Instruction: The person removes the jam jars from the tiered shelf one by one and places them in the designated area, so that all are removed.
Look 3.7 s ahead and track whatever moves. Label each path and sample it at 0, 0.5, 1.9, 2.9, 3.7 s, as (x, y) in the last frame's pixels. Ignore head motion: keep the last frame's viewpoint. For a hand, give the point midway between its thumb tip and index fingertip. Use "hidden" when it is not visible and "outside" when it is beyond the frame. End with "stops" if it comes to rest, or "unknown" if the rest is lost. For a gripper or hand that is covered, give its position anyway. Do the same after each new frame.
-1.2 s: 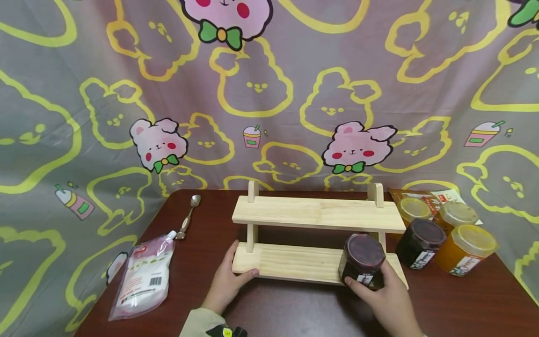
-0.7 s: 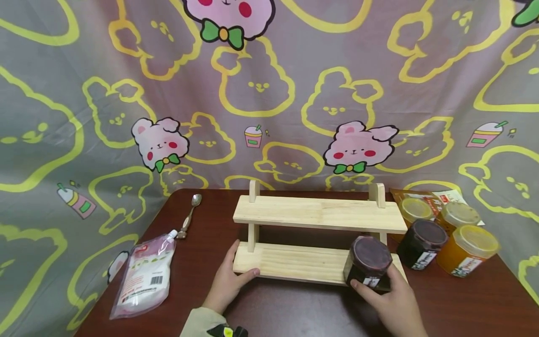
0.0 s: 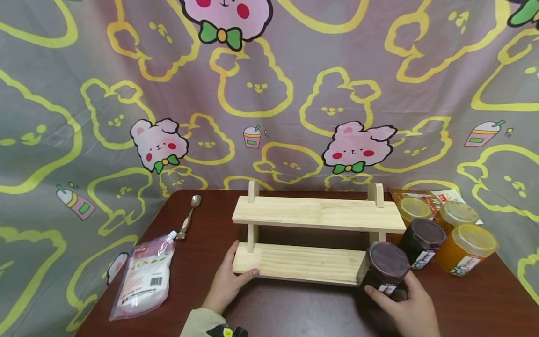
dark purple jam jar: (384, 269) (397, 272) (434, 282) (444, 288) hidden
right hand: (375, 272) (387, 275) (425, 288) (440, 291) unknown

